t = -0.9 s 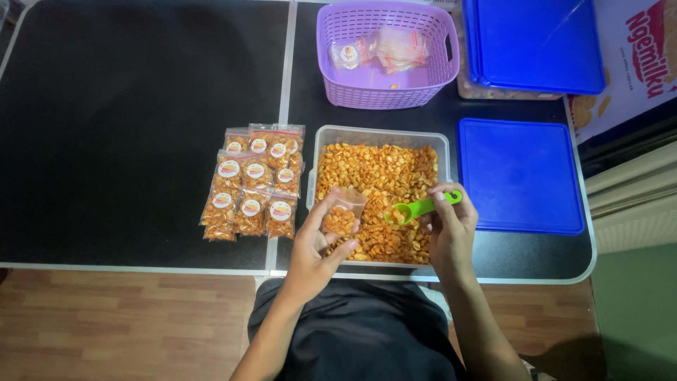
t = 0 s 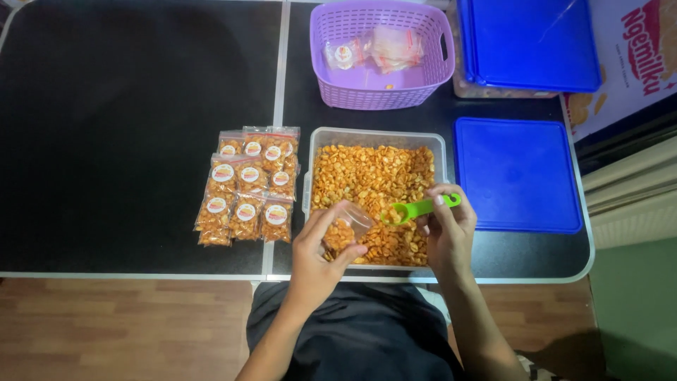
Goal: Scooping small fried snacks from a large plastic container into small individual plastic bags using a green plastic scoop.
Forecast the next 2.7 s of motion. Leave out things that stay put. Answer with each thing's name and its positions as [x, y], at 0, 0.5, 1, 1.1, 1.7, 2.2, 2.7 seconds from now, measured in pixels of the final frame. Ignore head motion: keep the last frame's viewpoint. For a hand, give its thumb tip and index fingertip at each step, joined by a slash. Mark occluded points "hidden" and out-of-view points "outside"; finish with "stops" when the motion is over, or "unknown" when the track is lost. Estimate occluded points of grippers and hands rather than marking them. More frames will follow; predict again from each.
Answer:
green plastic scoop: [421, 207] [408, 215] [385, 221] [384, 221] [392, 222] [395, 220] [403, 216]
left hand: [365, 246]/[339, 197] [370, 246]/[355, 205] [370, 249]/[356, 204] [366, 248]/[355, 204] [359, 242]/[354, 214] stops
right hand: [438, 194]/[432, 193] [421, 207]/[413, 203] [395, 222]/[386, 220] [394, 226]/[384, 228] [405, 230]/[395, 231] [410, 225]/[397, 228] [424, 221]/[411, 218]

